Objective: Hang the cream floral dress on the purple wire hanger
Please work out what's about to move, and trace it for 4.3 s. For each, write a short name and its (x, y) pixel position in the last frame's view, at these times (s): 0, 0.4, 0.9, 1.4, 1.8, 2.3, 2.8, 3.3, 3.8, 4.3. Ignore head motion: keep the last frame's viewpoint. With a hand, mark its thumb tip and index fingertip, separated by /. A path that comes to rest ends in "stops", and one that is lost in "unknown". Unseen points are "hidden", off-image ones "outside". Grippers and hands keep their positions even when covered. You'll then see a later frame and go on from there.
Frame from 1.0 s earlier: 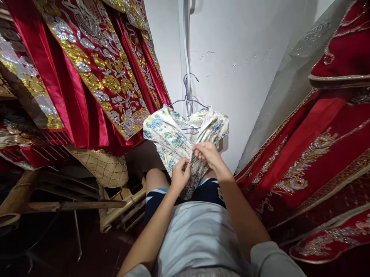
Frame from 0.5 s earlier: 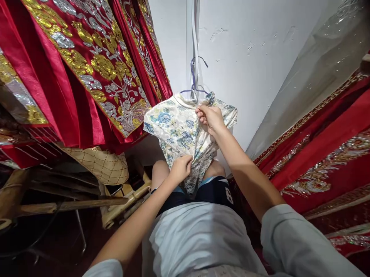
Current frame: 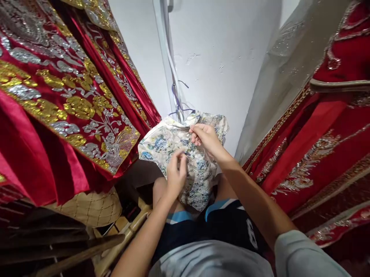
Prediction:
cream floral dress: (186, 152) (192, 153) (195, 154) (202, 165) (210, 180) (190, 171) (184, 159) (194, 151) (198, 150) (190, 148)
purple wire hanger: (180, 112) (180, 112) (176, 124) (173, 112) (173, 112) (173, 112) (182, 117) (183, 115) stops
left hand: (184, 158)/(185, 150) (170, 120)/(170, 124) (145, 160)/(146, 159) (196, 163)/(201, 166) (206, 178)/(209, 172) (170, 180)/(170, 182) (151, 149)/(151, 150) (155, 134)/(158, 135) (151, 124)/(147, 125) (152, 132)/(151, 135)
right hand: (189, 126)/(190, 133) (190, 141)/(194, 148) (202, 168)/(207, 175) (198, 181)/(193, 174) (210, 172)/(208, 174) (198, 132)/(193, 128) (207, 140)/(206, 140) (225, 128)/(230, 112) unknown

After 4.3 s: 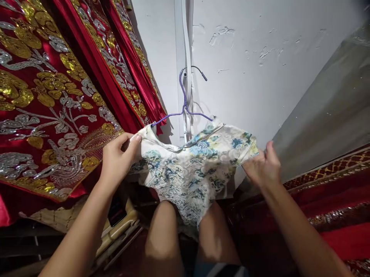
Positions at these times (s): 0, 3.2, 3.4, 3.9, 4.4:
cream floral dress: (191, 169) (180, 181) (179, 175) (191, 184) (194, 189)
left hand: (141, 137)/(141, 140) (198, 230)/(200, 223) (197, 229)/(201, 232) (188, 198)/(188, 187) (147, 115)/(152, 121)
right hand: (260, 138)/(242, 138) (198, 238)/(201, 251) (202, 216)/(203, 223) (204, 141)/(200, 148) (201, 163)/(206, 173)

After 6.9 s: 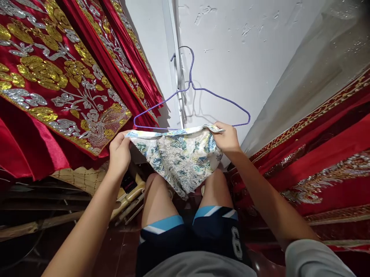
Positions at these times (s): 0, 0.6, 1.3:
cream floral dress: (179, 155) (187, 161) (185, 156)
left hand: (131, 136)/(134, 135) (143, 126)/(147, 126) (161, 105)/(161, 106)
right hand: (211, 131)/(213, 135) (216, 133)/(224, 138) (209, 130)/(220, 138)

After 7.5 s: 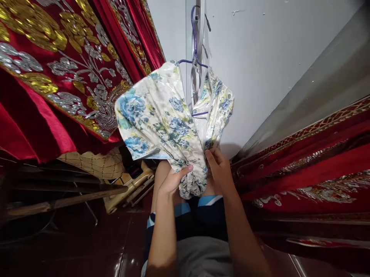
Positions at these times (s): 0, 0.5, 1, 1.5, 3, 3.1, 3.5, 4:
cream floral dress: (182, 131) (181, 134) (190, 120) (183, 123) (188, 121) (187, 127) (203, 129) (219, 141)
left hand: (193, 166)/(188, 152) (170, 156)/(165, 155) (200, 165)/(197, 158) (197, 171)/(197, 176) (136, 66)/(141, 73) unknown
right hand: (206, 151)/(206, 160) (206, 157)/(205, 167) (193, 160)/(192, 166) (198, 82)/(201, 94) (204, 124)/(206, 133) (209, 137)/(211, 146) (209, 156)/(211, 165) (217, 150)/(206, 152)

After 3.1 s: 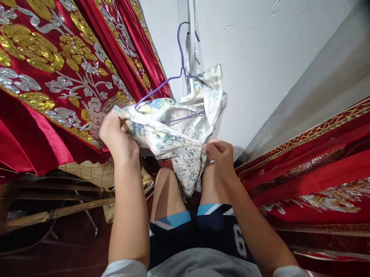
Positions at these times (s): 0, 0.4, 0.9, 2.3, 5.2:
cream floral dress: (182, 135) (199, 136) (214, 148) (188, 151) (136, 183)
purple wire hanger: (182, 91) (182, 91) (182, 91) (182, 91) (159, 130)
right hand: (205, 144)/(206, 153) (206, 163)/(207, 172) (213, 157)/(202, 159) (210, 109)/(219, 117) (204, 147)/(207, 109)

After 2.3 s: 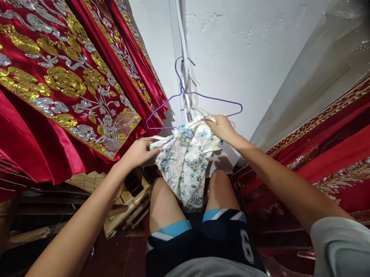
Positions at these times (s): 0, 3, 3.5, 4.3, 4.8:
cream floral dress: (188, 158) (142, 189) (186, 143) (180, 146) (184, 146)
purple wire hanger: (188, 106) (163, 140) (190, 90) (191, 102) (191, 102)
right hand: (205, 119)/(214, 127) (202, 153)/(202, 121) (216, 123)/(220, 94) (200, 169)/(202, 182) (196, 174)/(199, 185)

